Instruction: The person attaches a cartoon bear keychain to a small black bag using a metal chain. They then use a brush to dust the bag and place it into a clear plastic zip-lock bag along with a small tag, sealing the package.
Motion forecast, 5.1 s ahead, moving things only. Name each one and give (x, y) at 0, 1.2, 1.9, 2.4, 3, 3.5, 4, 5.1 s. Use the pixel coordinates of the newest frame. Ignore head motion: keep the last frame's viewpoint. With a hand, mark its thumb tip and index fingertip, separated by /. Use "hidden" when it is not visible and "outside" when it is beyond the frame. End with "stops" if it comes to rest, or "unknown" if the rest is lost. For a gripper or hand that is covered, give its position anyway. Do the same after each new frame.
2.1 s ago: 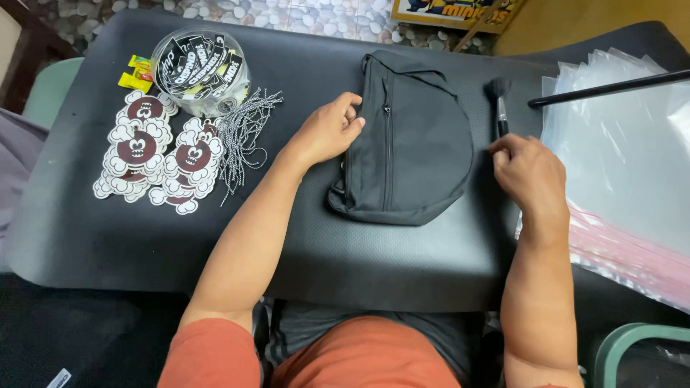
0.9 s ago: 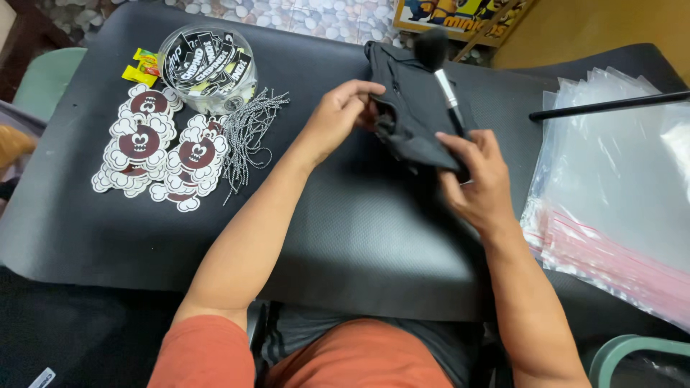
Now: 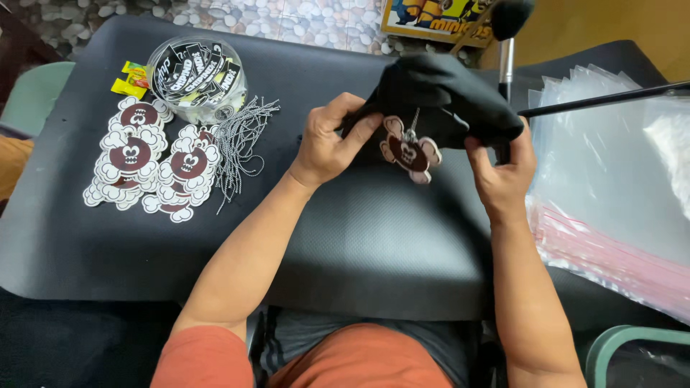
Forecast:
small black fabric bag with cartoon hang tag: (440, 102) (396, 166) (400, 166) stops
black makeup brush: (506, 80) (517, 97) (449, 113) (451, 119) (483, 128) (448, 173) (464, 131) (452, 184)
left hand: (377, 118)/(375, 119) (368, 133)/(349, 124) (373, 131)/(354, 115) (362, 124)/(355, 117) (366, 124)/(355, 122) (366, 124)/(354, 124) (366, 128)/(357, 119) (365, 128)/(355, 117)
right hand: (473, 134)/(488, 125) (506, 122)/(498, 111) (460, 126)/(460, 117) (475, 125)/(470, 118) (525, 120)/(516, 127) (476, 141)/(470, 157) (489, 125)/(474, 125) (468, 146)/(461, 164)

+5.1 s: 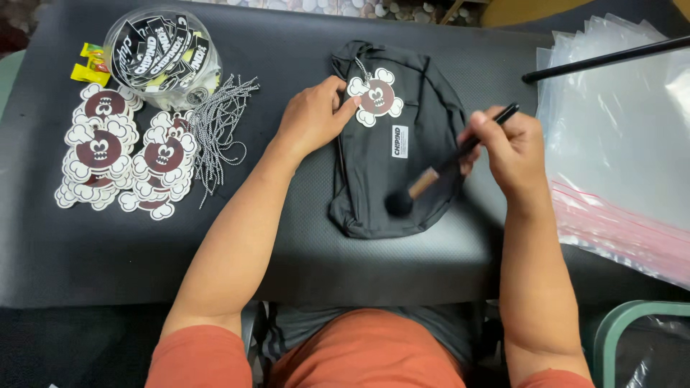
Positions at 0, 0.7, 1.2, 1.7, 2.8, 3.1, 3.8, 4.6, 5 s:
small black fabric bag with cartoon hang tag: (396, 145) (397, 146) (396, 144) (394, 143) (399, 163) (397, 162) (401, 185) (400, 190) (401, 192)
black makeup brush: (451, 162) (477, 71) (488, 104) (499, 114) stops
left hand: (353, 103)/(343, 91) (356, 106)/(344, 92) (357, 103)/(342, 98) (353, 107)/(337, 84) (357, 102)/(336, 71) (358, 101)/(339, 71) (349, 101)/(340, 89) (354, 104)/(349, 84) (353, 106)/(349, 83)
right hand: (468, 118)/(460, 139) (487, 85)/(483, 72) (496, 139)/(505, 124) (451, 132)/(466, 107) (447, 125)/(450, 106) (444, 120)/(450, 95) (449, 138)/(452, 120) (565, 178)/(571, 161) (578, 197)/(574, 190)

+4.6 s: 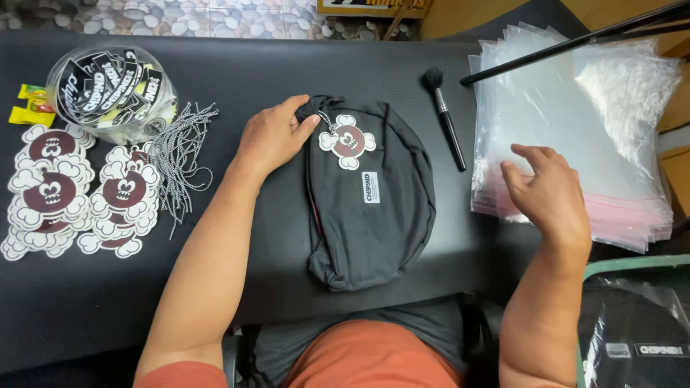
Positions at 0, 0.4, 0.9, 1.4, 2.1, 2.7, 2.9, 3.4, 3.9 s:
clear zip-lock bag: (566, 135) (566, 135) (575, 136) (584, 155) (379, 151) (365, 81) (362, 80) (345, 73) (350, 71)
left hand: (314, 119)/(306, 101) (313, 121)/(306, 100) (312, 124)/(303, 104) (310, 113)/(305, 100) (321, 118)/(324, 123) (312, 97)/(295, 72) (326, 114)/(324, 107) (314, 113)/(309, 107) (167, 54)/(162, 60)
right hand: (509, 165)/(512, 150) (522, 180)/(519, 175) (534, 165)/(541, 164) (587, 162)/(582, 158) (330, 227)/(320, 216) (365, 115)/(358, 110) (351, 111)/(348, 105) (378, 105)/(379, 101) (386, 97)/(384, 98)

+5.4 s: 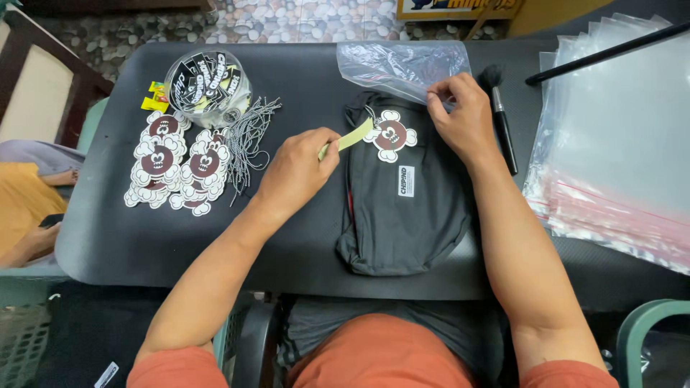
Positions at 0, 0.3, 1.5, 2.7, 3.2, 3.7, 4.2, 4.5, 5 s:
black-and-white logo sticker: (349, 139) (357, 148) (406, 175) stops
left hand: (334, 144)/(338, 144) (351, 153)/(347, 154) (199, 90)/(185, 99) (367, 69)/(367, 76) (342, 87)/(349, 57) (350, 82)/(342, 38) (346, 91)/(339, 55) (342, 98)/(338, 67) (342, 112)/(343, 83)
right hand: (430, 96)/(432, 94) (428, 96)/(430, 93) (428, 99)/(427, 100) (437, 87)/(435, 85) (460, 80)/(468, 73) (448, 82)/(459, 55) (456, 97)/(459, 85) (460, 103)/(459, 92) (458, 105)/(462, 96)

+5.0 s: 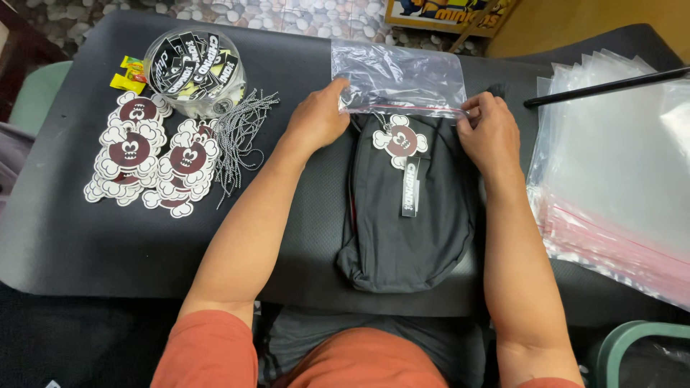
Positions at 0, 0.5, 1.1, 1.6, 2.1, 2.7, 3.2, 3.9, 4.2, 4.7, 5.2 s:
small black fabric bag with cartoon hang tag: (408, 197) (408, 197) (408, 197) (413, 199) (403, 170) (394, 169) (390, 166) (389, 172) (389, 172) (395, 179) (402, 141)
left hand: (344, 115)/(347, 85) (350, 112)/(354, 78) (358, 128)/(365, 93) (349, 118)/(352, 78) (355, 122)/(356, 83) (358, 114)/(364, 101) (379, 108)/(390, 108) (375, 124)/(376, 117) (378, 127)/(378, 117) (419, 119)/(424, 112) (422, 118)/(420, 119)
right hand: (461, 120)/(466, 112) (465, 108)/(471, 109) (477, 103)/(480, 105) (449, 144)/(481, 108) (464, 115)/(484, 90) (435, 121)/(458, 94) (437, 124)/(463, 90) (440, 134)/(458, 127) (442, 163)/(483, 130) (365, 270)/(375, 225) (403, 211)/(390, 199)

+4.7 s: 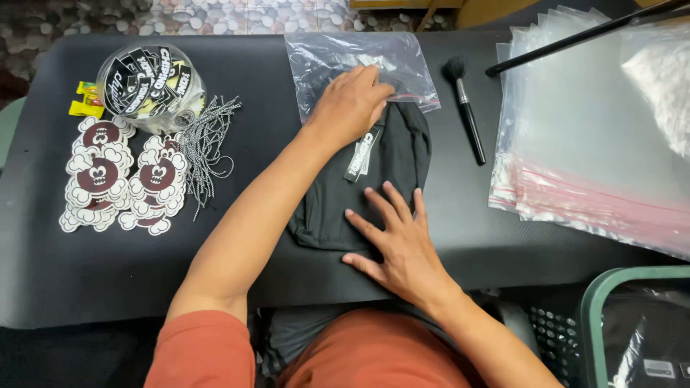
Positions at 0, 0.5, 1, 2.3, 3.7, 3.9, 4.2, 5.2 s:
small black fabric bag with cartoon hang tag: (364, 165) (366, 126) (372, 193) (368, 92) (365, 98) stops
clear zip-lock bag: (361, 73) (360, 72) (373, 105) (369, 97) (369, 109) stops
black-and-white logo sticker: (359, 156) hidden hidden (366, 91) stops
left hand: (382, 102)/(385, 94) (384, 101)/(382, 102) (386, 167)/(398, 174) (326, 177)/(331, 153) (355, 184)/(353, 189) (356, 186)/(353, 191) (354, 186)/(352, 191) (351, 190)/(351, 194)
right hand: (345, 258)/(348, 213) (375, 195)/(360, 186) (378, 276)/(371, 268) (386, 168)/(386, 156) (419, 188)/(405, 182) (402, 189)/(388, 184) stops

